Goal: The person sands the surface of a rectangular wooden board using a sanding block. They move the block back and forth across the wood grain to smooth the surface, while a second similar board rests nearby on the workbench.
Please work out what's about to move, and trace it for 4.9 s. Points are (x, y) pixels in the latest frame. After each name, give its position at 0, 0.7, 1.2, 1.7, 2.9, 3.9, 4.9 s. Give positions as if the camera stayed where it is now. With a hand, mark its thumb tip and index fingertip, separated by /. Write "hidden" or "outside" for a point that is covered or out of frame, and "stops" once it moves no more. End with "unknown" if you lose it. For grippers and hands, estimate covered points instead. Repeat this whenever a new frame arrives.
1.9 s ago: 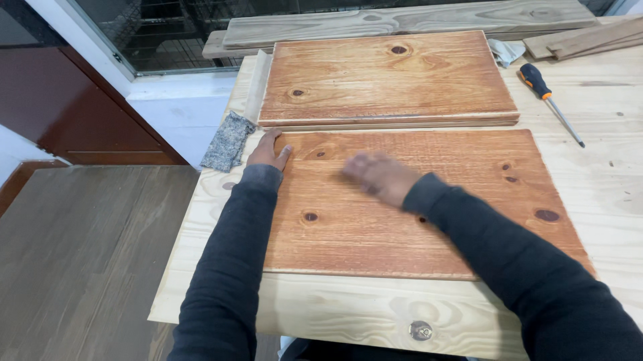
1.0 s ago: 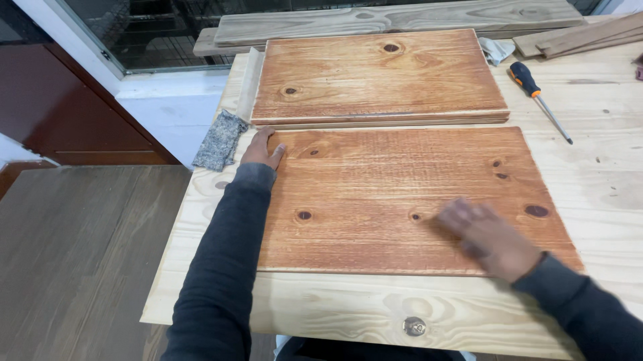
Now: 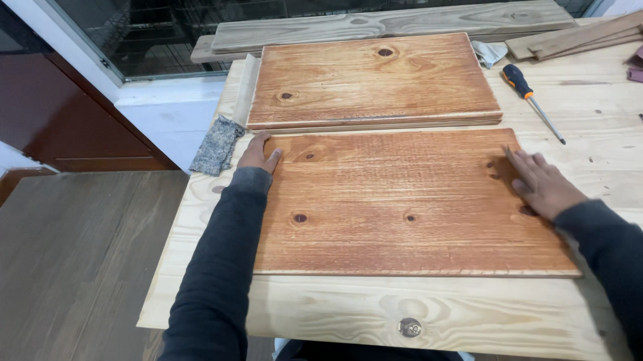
purple sandpaper pad: (524, 170) (437, 172) (461, 154) (380, 184) (359, 190) (345, 200) (347, 214)
left hand: (280, 149)/(269, 134) (278, 148)/(269, 136) (279, 147)/(270, 135) (290, 145)/(282, 135) (379, 205)/(384, 178) (356, 210)/(367, 188) (359, 232)/(371, 207)
right hand: (510, 188)/(505, 156) (433, 188)/(422, 162) (454, 166)/(448, 141) (384, 195)/(366, 178) (412, 156)/(411, 134) (426, 147)/(426, 130) (425, 148)/(424, 130)

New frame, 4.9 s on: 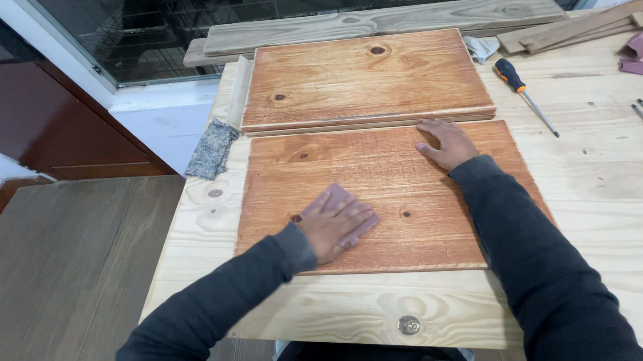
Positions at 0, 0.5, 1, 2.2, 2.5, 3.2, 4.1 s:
purple sandpaper pad: (342, 213) (330, 221) (282, 253) (338, 184) (354, 181) (377, 168) (350, 146)
left hand: (354, 230)/(365, 205) (341, 241)/(350, 211) (298, 277)/(309, 243) (357, 205)/(364, 177) (373, 203)/(380, 178) (394, 194)/(399, 169) (376, 163)/(376, 136)

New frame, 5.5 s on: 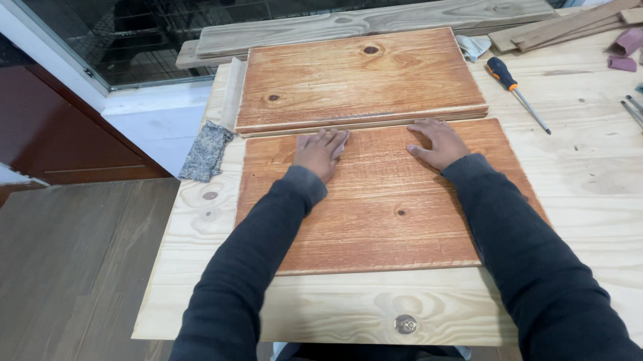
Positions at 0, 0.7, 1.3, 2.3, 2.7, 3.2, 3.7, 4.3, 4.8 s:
purple sandpaper pad: (323, 146) (380, 198) (317, 178) (336, 215) (304, 252) (337, 245) (394, 207) (349, 157) (348, 150)
left hand: (342, 162)/(350, 136) (397, 209)/(405, 186) (330, 186)/(339, 166) (348, 237)/(358, 212) (313, 275)/(328, 245) (345, 275)/(364, 248) (408, 232)/(424, 211) (375, 173)/(382, 154) (377, 160)/(379, 141)

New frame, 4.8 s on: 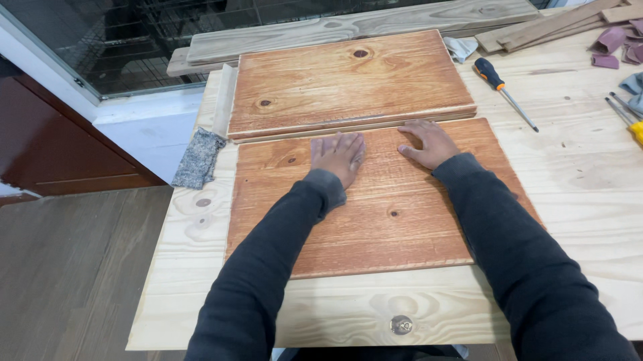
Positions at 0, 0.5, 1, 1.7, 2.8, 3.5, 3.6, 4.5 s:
purple sandpaper pad: (338, 151) (302, 152) (277, 164) (289, 262) (298, 151) (307, 176) (347, 223) (346, 237)
left hand: (367, 160)/(369, 141) (329, 157)/(328, 138) (306, 173)/(308, 152) (304, 286)/(318, 253) (324, 159)/(327, 139) (327, 193)/(332, 171) (357, 243)/(370, 217) (341, 239)/(352, 217)
right hand: (398, 146)/(397, 129) (398, 146)/(397, 129) (400, 147)/(399, 129) (399, 146)/(398, 128) (393, 158)/(396, 139) (399, 150)/(402, 135) (402, 149)/(406, 134) (406, 145)/(411, 131)

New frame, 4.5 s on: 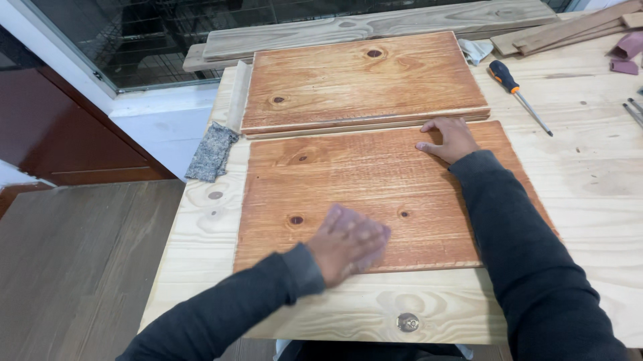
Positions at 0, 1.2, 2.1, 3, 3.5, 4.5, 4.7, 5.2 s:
purple sandpaper pad: (356, 234) (270, 223) (317, 179) (333, 186) (342, 194) (346, 201) (344, 172) (354, 173)
left hand: (351, 235)/(362, 214) (299, 248)/(307, 218) (342, 201)/(352, 178) (352, 212)/(364, 191) (355, 216)/(368, 198) (363, 226)/(374, 202) (365, 197)/(373, 171) (373, 196)/(379, 172)

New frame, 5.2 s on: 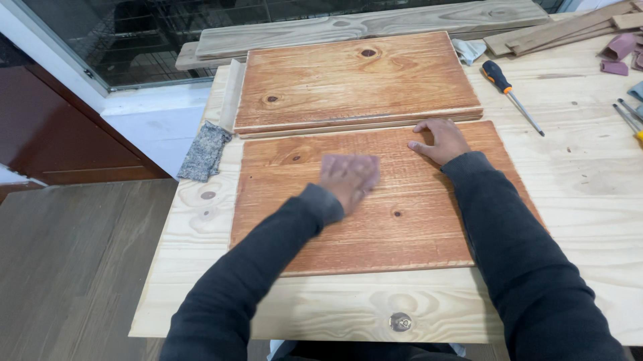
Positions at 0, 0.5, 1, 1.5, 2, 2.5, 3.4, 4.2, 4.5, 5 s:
purple sandpaper pad: (350, 172) (307, 167) (306, 179) (308, 218) (273, 258) (275, 145) (378, 173) (409, 255) (329, 172) (398, 215)
left hand: (369, 196)/(374, 172) (326, 187)/(331, 163) (318, 200)/(323, 178) (313, 236)/(323, 211) (283, 281)/(296, 248) (294, 161)/(298, 138) (386, 197)/(399, 179) (407, 292)/(430, 265) (347, 196)/(357, 173) (402, 243)/(417, 220)

